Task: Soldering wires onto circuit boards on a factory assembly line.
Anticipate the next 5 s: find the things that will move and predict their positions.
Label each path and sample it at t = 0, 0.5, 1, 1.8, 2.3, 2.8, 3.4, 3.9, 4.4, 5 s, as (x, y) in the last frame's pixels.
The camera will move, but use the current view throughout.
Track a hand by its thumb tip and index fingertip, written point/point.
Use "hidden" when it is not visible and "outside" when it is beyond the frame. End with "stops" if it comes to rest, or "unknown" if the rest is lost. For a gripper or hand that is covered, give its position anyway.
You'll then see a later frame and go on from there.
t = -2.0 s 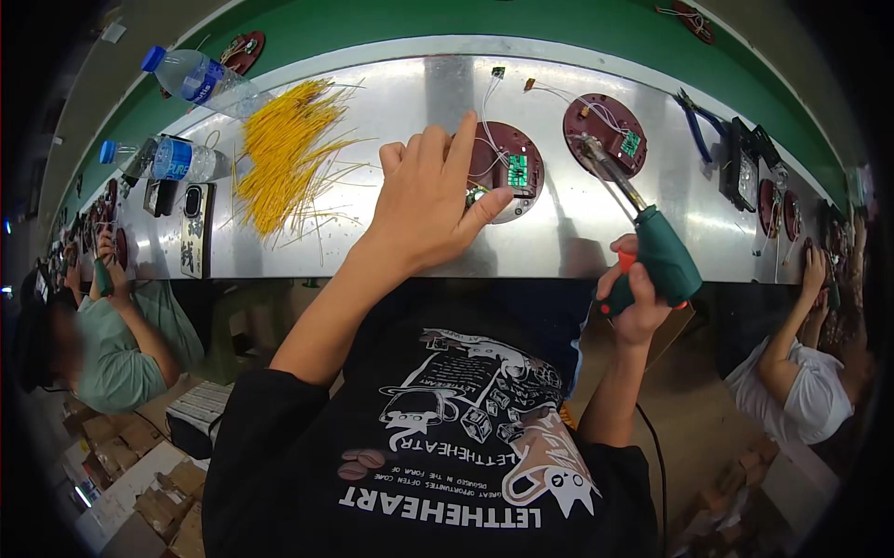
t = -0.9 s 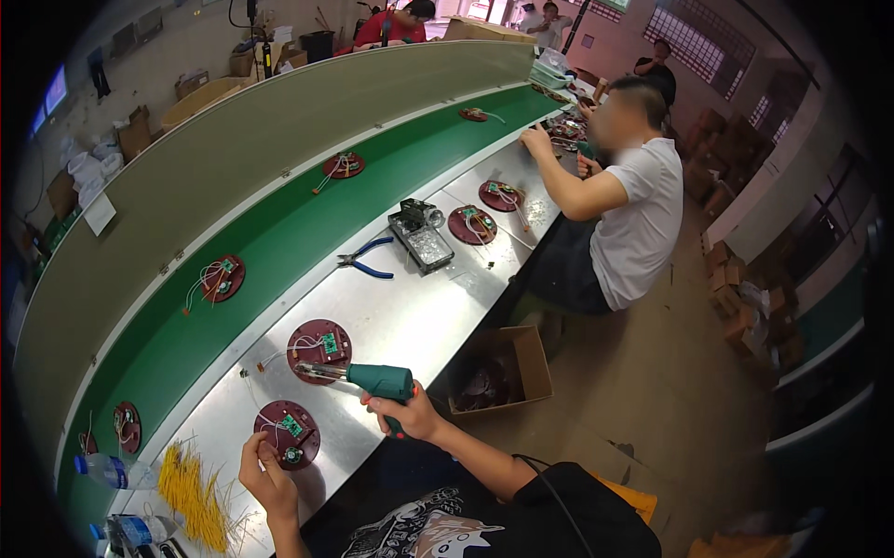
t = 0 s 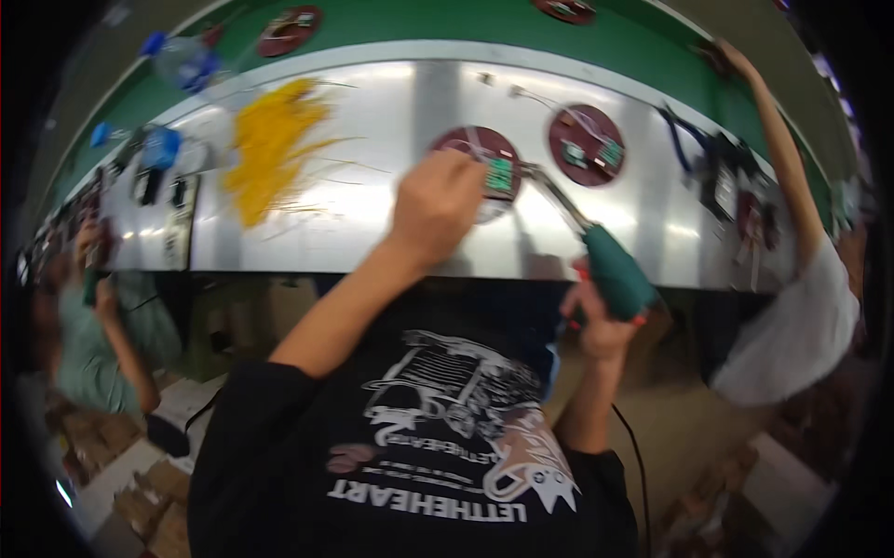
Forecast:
green soldering gun: (612, 268) (609, 272) (610, 266) (668, 232) (663, 231) (665, 238) (641, 214) (628, 222) (605, 283) (600, 278)
thin yellow wire: hidden hidden hidden hidden hidden hidden (468, 145) (483, 165) (498, 186) (499, 184)
right hand: (604, 285)/(607, 256) (582, 289)/(583, 257) (582, 286)/(582, 255) (653, 240)/(635, 224) (651, 237)/(629, 228) (645, 239)/(624, 235) (621, 217)/(607, 212) (597, 232)/(588, 221) (578, 301)/(582, 270) (574, 298)/(575, 269)

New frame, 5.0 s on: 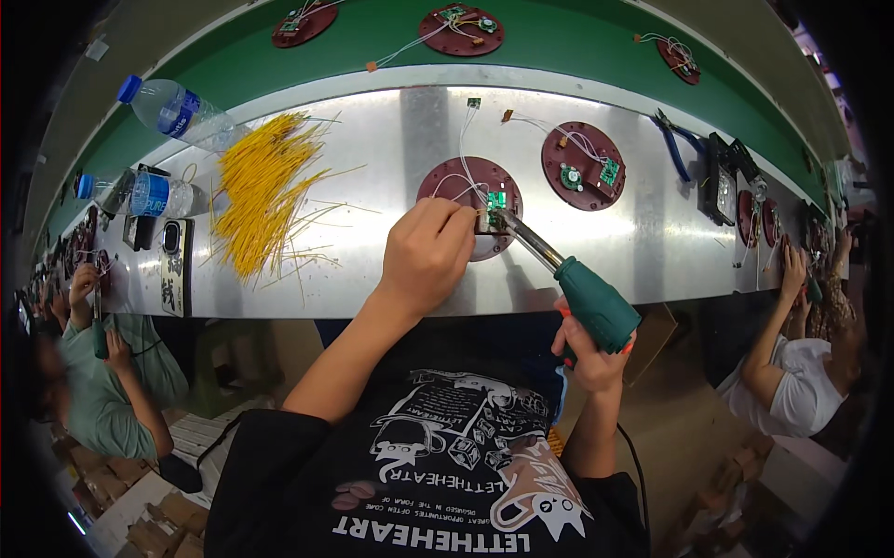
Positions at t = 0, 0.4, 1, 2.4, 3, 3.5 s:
green soldering gun: (592, 300) (594, 297) (629, 283) (676, 256) (652, 254) (683, 251)
maroon disc with circuit board: (304, 24) (304, 24) (304, 24) (304, 24) (468, 107) (497, 227)
left hand: (466, 226)/(470, 215) (464, 228)/(469, 218) (467, 224)/(472, 215) (337, 17)/outside (428, 128)/(430, 94) (495, 206)/(502, 179)
right hand: (567, 323)/(566, 293) (568, 322)/(567, 294) (605, 302)/(601, 268) (665, 260)/(640, 239) (637, 253)/(621, 237) (669, 249)/(644, 230)

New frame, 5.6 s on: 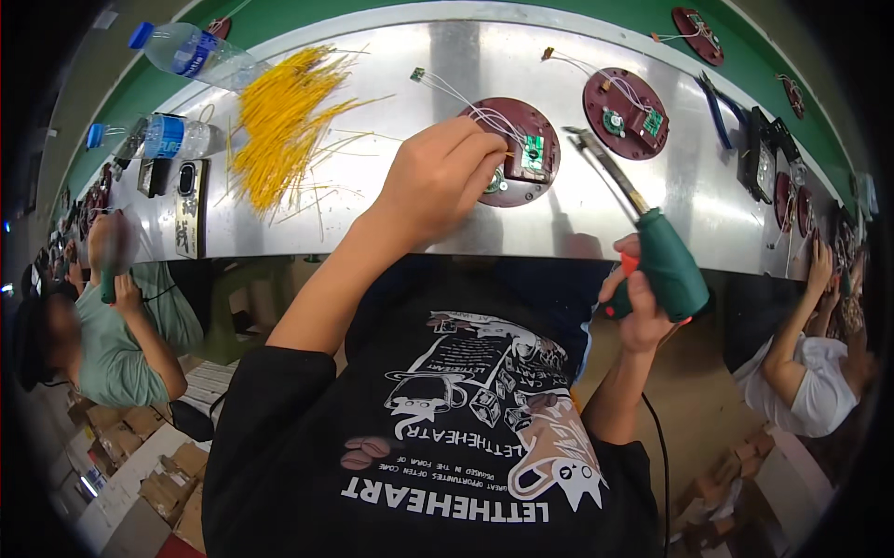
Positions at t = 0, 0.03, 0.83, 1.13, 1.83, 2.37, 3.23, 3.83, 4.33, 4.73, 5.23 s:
green soldering gun: (668, 259) (661, 262) (642, 265) (644, 262) (662, 264) (644, 263) (661, 261) (690, 211) (688, 209) (688, 206) (706, 229)
maroon disc with circuit board: (504, 151) (504, 151) (504, 151) (504, 151) (504, 151) (504, 151) (504, 151) (504, 151) (504, 151) (504, 151) (525, 10)
thin yellow wire: hidden hidden hidden hidden hidden hidden (523, 156) (518, 153) (509, 155) outside outside
left hand: (486, 150)/(489, 140) (494, 155)/(497, 146) (501, 165)/(510, 153) (502, 165)/(511, 153) (498, 168)/(511, 153) (498, 169)/(512, 152) (497, 178)/(515, 156) (493, 177)/(513, 155) (501, 162)/(503, 148) (484, 150)/(474, 128) (528, 29)/outside
right hand: (654, 267)/(646, 237) (640, 272)/(636, 241) (609, 283)/(611, 247) (612, 280)/(613, 244) (631, 278)/(632, 239) (610, 281)/(611, 257) (626, 279)/(628, 244) (669, 223)/(649, 204) (671, 216)/(646, 202) (672, 211)/(648, 196) (696, 230)/(670, 211)

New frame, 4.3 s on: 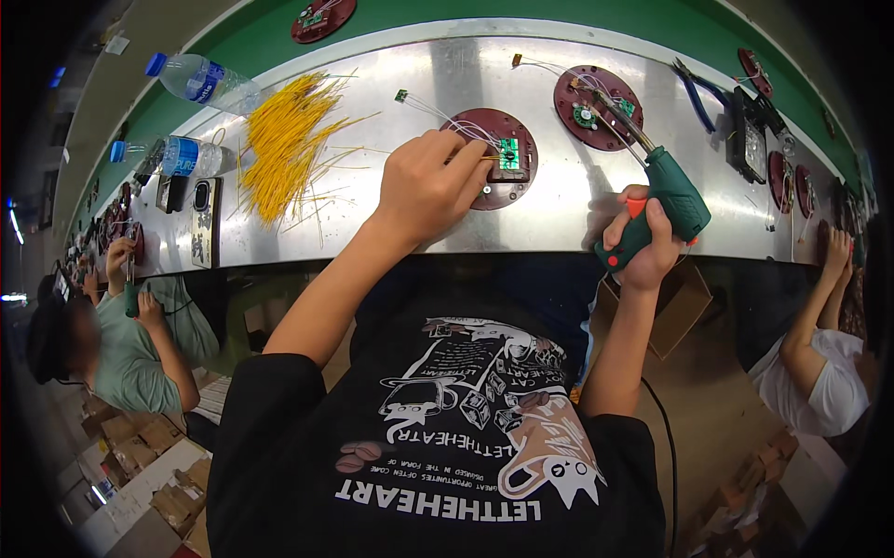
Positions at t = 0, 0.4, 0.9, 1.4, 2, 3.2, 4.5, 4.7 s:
green soldering gun: (675, 193) (675, 191) (698, 213) (689, 210) (696, 210) (617, 282) (632, 266) (638, 264)
maroon disc with circuit board: (487, 159) (487, 159) (488, 14) outside stops
maroon disc with circuit board: (323, 18) (323, 18) (323, 18) outside (497, 146) (506, 159) stops
thin yellow wire: (490, 158) outside outside outside outside hidden hidden hidden
left hand: (482, 164)/(481, 151) (463, 154)/(452, 133) (499, 38)/outside (370, 32)/(361, 7) (533, 174)/(487, 163) (497, 169)/(501, 159) (496, 173)/(505, 162) (496, 174)/(506, 164)
right hand: (657, 202)/(632, 192) (658, 197)/(634, 186) (687, 215)/(658, 199) (676, 210)/(647, 197) (682, 206)/(653, 190) (580, 295)/(587, 265) (599, 284)/(599, 254) (603, 283)/(602, 256)

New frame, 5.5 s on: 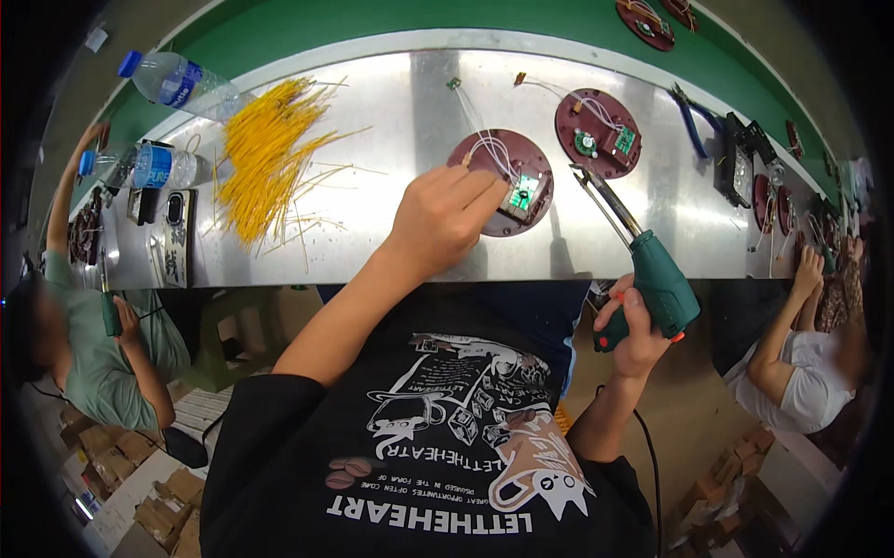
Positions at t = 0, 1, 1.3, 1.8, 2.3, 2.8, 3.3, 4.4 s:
green soldering gun: (661, 280) (611, 305) (611, 300) (614, 288) (659, 285) (689, 253) (710, 245) (712, 236)
maroon disc with circuit board: (500, 181) (500, 181) (500, 181) (500, 181) (500, 181) (500, 181) (520, 166) outside
maroon disc with circuit board: (598, 134) (598, 134) (598, 134) (598, 134) (598, 134) (598, 134) (598, 134) (482, 168)
thin yellow wire: (508, 188) (508, 187) (506, 191) (506, 189) (505, 187) (504, 185) hidden outside
left hand: (486, 200)/(497, 189) (487, 190)/(491, 182) (489, 190)/(493, 182) (489, 193)/(494, 187) (492, 200)/(497, 191) (480, 193)/(492, 184) (495, 187)/(525, 139) (479, 149)/(507, 145)
right hand: (630, 294)/(628, 267) (576, 319)/(583, 287) (577, 311)/(582, 281) (583, 301)/(584, 282) (634, 295)/(622, 288) (672, 255)/(656, 244) (699, 237)/(680, 223) (704, 231)/(680, 213)

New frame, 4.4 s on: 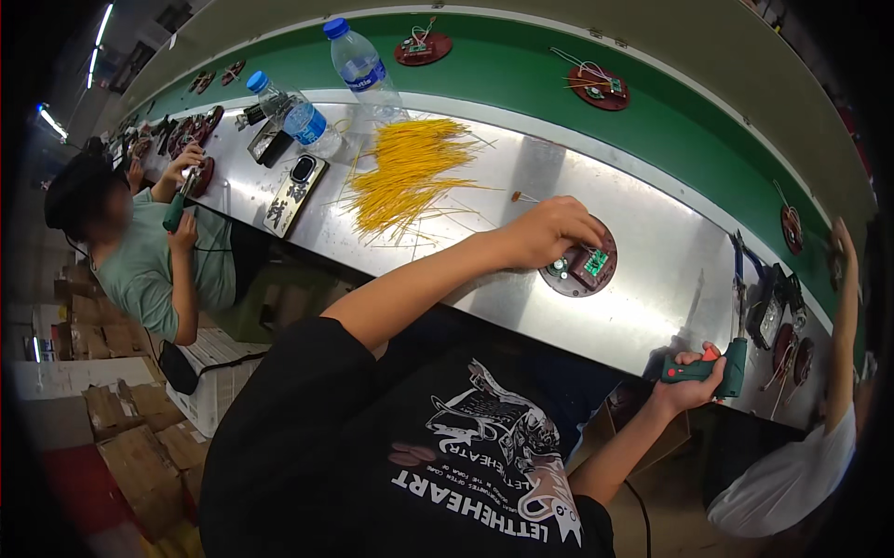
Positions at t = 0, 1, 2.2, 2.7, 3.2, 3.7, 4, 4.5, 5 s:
green soldering gun: (731, 367) (734, 364) (652, 365) (658, 363) (665, 368) (662, 372) (651, 366) stops
thin yellow wire: hidden (471, 145) (582, 256) (582, 255) (582, 254) (567, 248) (571, 248) (584, 256) (588, 255)
left hand: (577, 242)/(599, 246) (476, 147)/(478, 146) (569, 251)/(571, 246) unknown
right hand: (725, 361)/(710, 343) (727, 361)/(710, 344) (622, 372)/(632, 345) (632, 370)/(639, 345) (638, 372)/(646, 343) (632, 376)/(642, 353) (626, 371)/(636, 345) (618, 370)/(628, 342) (618, 368)/(628, 342)

